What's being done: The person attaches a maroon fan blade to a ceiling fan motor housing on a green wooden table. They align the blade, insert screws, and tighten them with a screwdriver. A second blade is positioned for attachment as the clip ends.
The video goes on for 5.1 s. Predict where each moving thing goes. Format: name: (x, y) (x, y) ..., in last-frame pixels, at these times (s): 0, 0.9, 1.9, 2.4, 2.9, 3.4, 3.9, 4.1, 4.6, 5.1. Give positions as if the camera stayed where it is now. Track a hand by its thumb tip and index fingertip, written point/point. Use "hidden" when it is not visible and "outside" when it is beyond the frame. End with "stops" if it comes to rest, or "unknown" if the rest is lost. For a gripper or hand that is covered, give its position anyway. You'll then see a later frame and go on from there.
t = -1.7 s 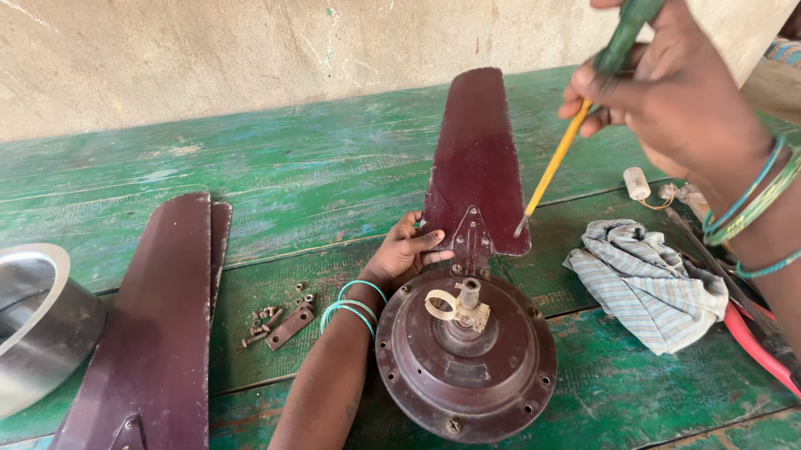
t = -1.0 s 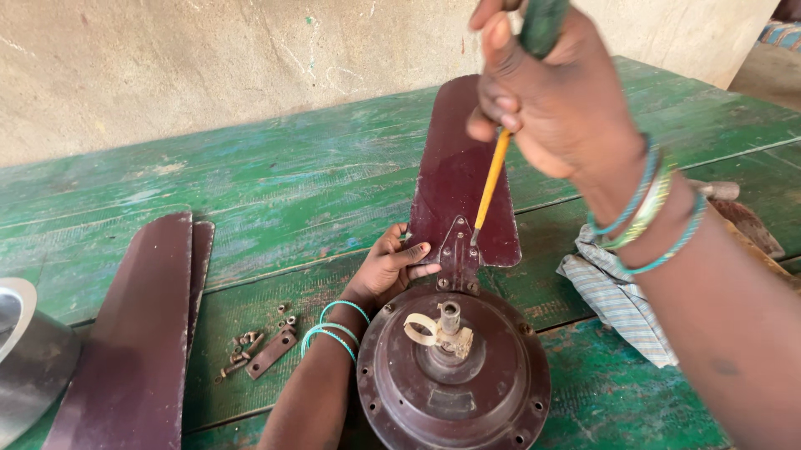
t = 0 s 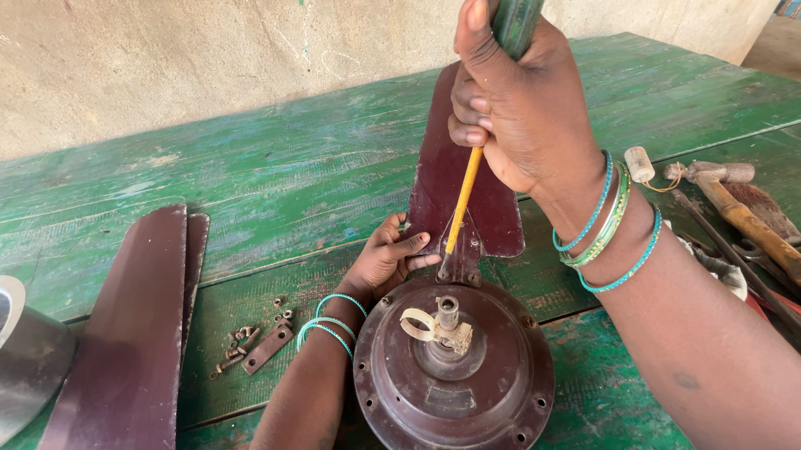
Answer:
green and yellow screwdriver: (478, 148) (450, 122) (447, 161) (452, 150) (411, 172) (432, 189) (417, 158) (412, 175) (404, 174) (395, 169)
maroon fan blade: (451, 172) (471, 170) (434, 167) (449, 167) (446, 204) (460, 188) (451, 184) stops
left hand: (425, 235)/(424, 214) (426, 234)/(426, 215) (422, 234)/(419, 214) (422, 235)/(420, 213) (421, 236)/(418, 216) (424, 237)/(419, 214) (422, 239)/(418, 216) (423, 238)/(417, 217) (422, 239)/(416, 215) (420, 238)/(406, 217)
right hand: (469, 14)/(482, 70) outside/(438, 14) outside/(435, 22) outside/(486, 40) (370, 5)/(359, 68) outside/(455, 100) outside/(380, 66) (442, 51)/(391, 91) (376, 71)/(393, 88) (395, 70)/(353, 74)

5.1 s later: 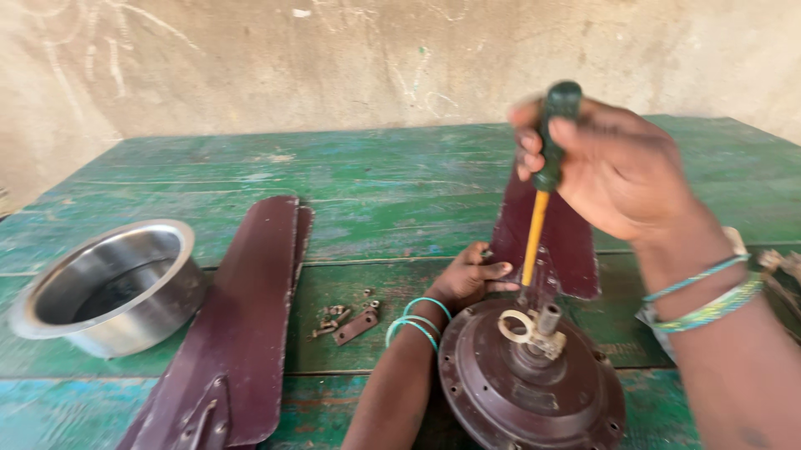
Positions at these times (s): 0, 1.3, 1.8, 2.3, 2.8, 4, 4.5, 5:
green and yellow screwdriver: (543, 191) (560, 193) (557, 182) (569, 176) (593, 183) (555, 182) (568, 182) (589, 178)
maroon fan blade: (546, 222) (540, 209) (553, 217) (546, 211) (531, 211) (529, 194) (537, 184) (539, 184)
right hand: (566, 123)/(527, 120) (578, 110)/(555, 122) (553, 186)/(541, 171) (545, 156)/(571, 151) (594, 152)/(553, 181) (524, 222)/(537, 222) (534, 221)/(546, 223) (567, 208)/(557, 210)

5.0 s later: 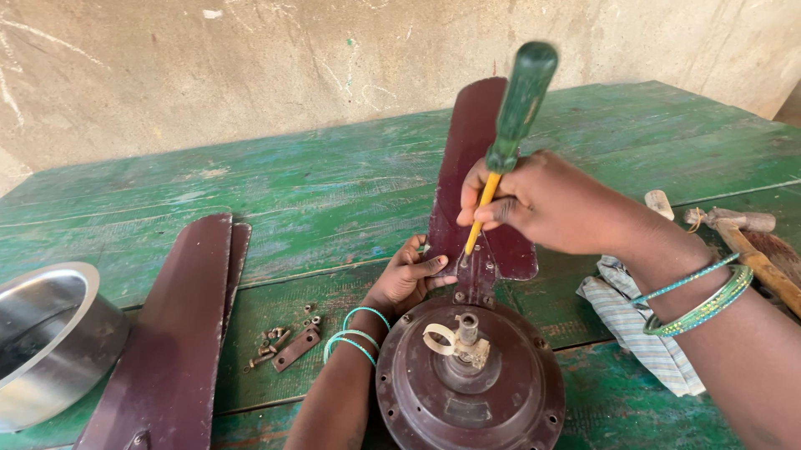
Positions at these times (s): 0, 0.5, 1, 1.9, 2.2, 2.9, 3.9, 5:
green and yellow screwdriver: (497, 170) (526, 165) (527, 160) (489, 180) (455, 202) hidden hidden (735, 109)
maroon fan blade: (466, 175) (473, 173) (472, 173) (463, 178) (459, 180) (465, 190) (463, 183) (478, 208)
left hand: (444, 258)/(439, 235) (443, 257)/(440, 236) (443, 258)/(439, 236) (443, 259)/(440, 237) (442, 262)/(437, 239) (439, 263)/(437, 243) (439, 260)/(438, 242) (422, 267)/(420, 254)
right hand: (480, 204)/(471, 206) (484, 217)/(485, 217) (482, 213)/(484, 210) (477, 227)/(471, 232) (474, 217)/(467, 216) (485, 227)/(487, 221) (485, 207)/(485, 206) (579, 150)/(582, 141)

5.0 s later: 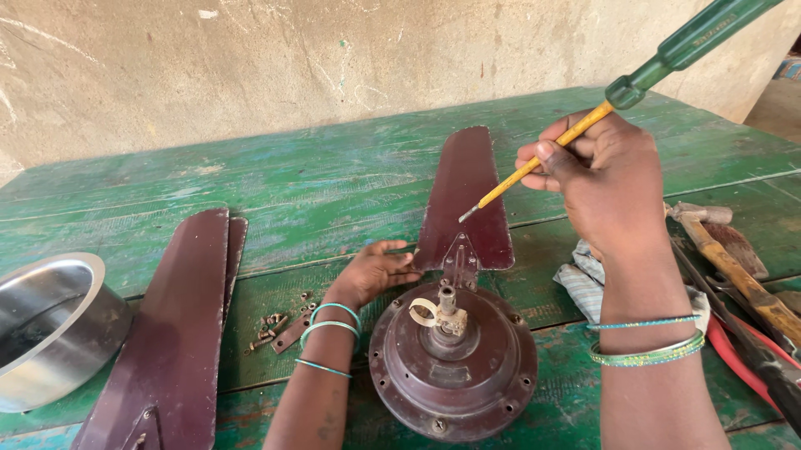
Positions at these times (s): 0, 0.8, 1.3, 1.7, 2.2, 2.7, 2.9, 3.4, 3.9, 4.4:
green and yellow screwdriver: (607, 108) (613, 343) (561, 414) outside stops
ceiling fan motor housing: (452, 360) (452, 360) (452, 360) (449, 360) (448, 364) (453, 360) (453, 356) (425, 338) (411, 329) (402, 340)
maroon fan blade: (466, 198) (466, 198) (466, 198) (458, 209) (464, 211) (469, 208) (487, 209) (564, 220) (566, 225) (546, 242)
left hand: (409, 256)/(407, 245) (388, 302)/(388, 301) (380, 305)/(382, 304) (385, 308)/(387, 309) (387, 307)/(387, 307) (386, 310)/(382, 328) (387, 302)/(383, 317) (381, 274)/(381, 275) (370, 267)/(386, 264) (335, 273)/(331, 277)
right hand: (542, 144)/(545, 136) (546, 262)/(564, 276) (522, 276)/(547, 284) (488, 283)/(498, 309) (500, 295)/(497, 307) (498, 258)/(498, 252) (507, 260)/(507, 254) (525, 289)/(529, 278) (514, 296)/(511, 283) (544, 267)/(553, 296)

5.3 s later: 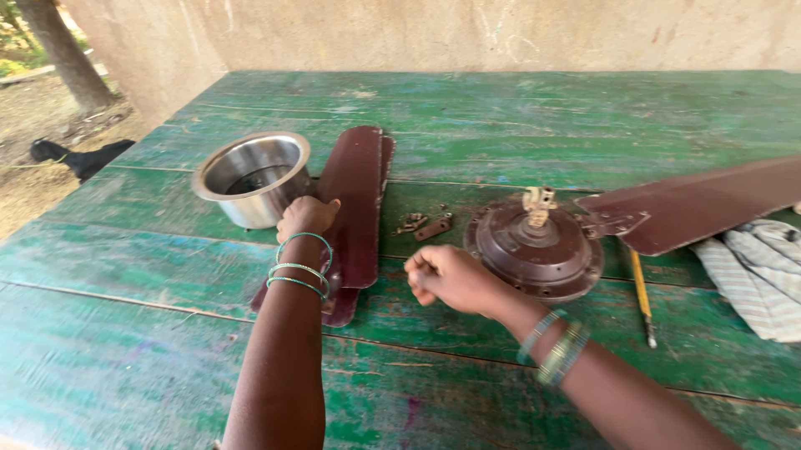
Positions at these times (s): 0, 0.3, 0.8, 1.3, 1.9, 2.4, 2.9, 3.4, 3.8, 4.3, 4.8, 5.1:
maroon fan blade: (353, 200) (348, 210) (358, 200) (378, 158) (411, 104) (422, 127) (411, 126) (409, 128) (413, 131) (419, 125) (431, 136) (436, 147)
left hand: (341, 203)/(307, 209) (323, 217)/(305, 220) (331, 211)/(312, 214) (356, 160)/(339, 166) (417, 129)/(388, 110) (422, 148)/(399, 136) (419, 150)/(392, 138) (418, 152)/(393, 138) (419, 156)/(393, 143) (431, 164)/(395, 154) (479, 193)/(469, 216) (490, 199)/(495, 203)
right hand: (414, 276)/(413, 277) (371, 265)/(380, 258) (375, 263)/(378, 251) (448, 225)/(444, 206) (560, 150)/(549, 152) (548, 153)/(538, 168) (508, 160)/(502, 159) (494, 160)/(489, 155) (494, 163)/(487, 159) (497, 163)/(488, 159) (499, 161)/(491, 159) (498, 163)/(491, 165)

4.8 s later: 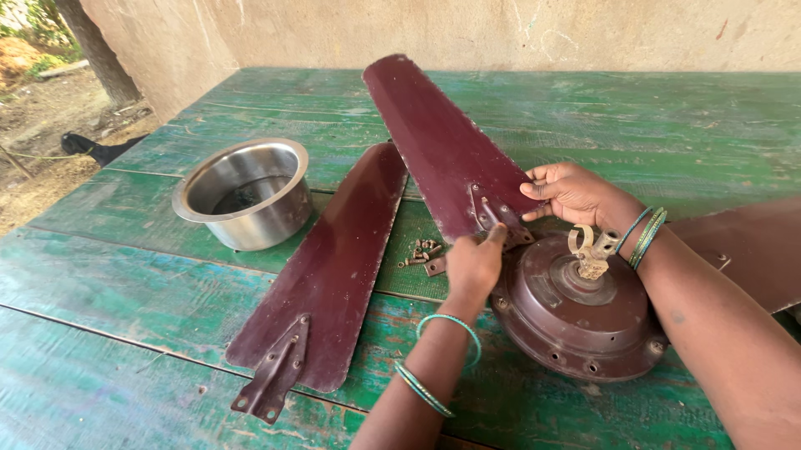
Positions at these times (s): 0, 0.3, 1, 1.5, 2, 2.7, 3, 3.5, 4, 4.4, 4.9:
ceiling fan motor housing: (578, 304) (578, 304) (578, 304) (578, 304) (578, 304) (590, 302) (595, 302) (594, 304) (586, 305) stops
maroon fan blade: (748, 250) (748, 250) (748, 250) (748, 250) (748, 250) (739, 238) (745, 243) (744, 252) (708, 242) stops
maroon fan blade: (444, 153) (450, 165) (440, 155) (424, 146) (428, 143) (407, 162) (413, 157) (422, 157) (422, 149) (438, 146) (431, 140)
left hand: (500, 226)/(487, 251) (514, 236)/(519, 240) (492, 218)/(497, 212) (494, 221)/(477, 200) (499, 225)/(491, 208) (492, 222)/(480, 208) (497, 226)/(475, 206) (505, 222)/(484, 203) (503, 220)/(492, 203) (503, 220)/(490, 207) (463, 206)/(473, 195)
right hand: (526, 185)/(516, 181) (524, 187)/(515, 188) (529, 185)/(516, 180) (522, 186)/(509, 181) (528, 180)/(522, 174) (574, 225)/(567, 231) (587, 231)/(578, 229) (594, 233)/(584, 232) (531, 191)/(538, 186) (529, 200)/(524, 189) (534, 201)/(524, 185)

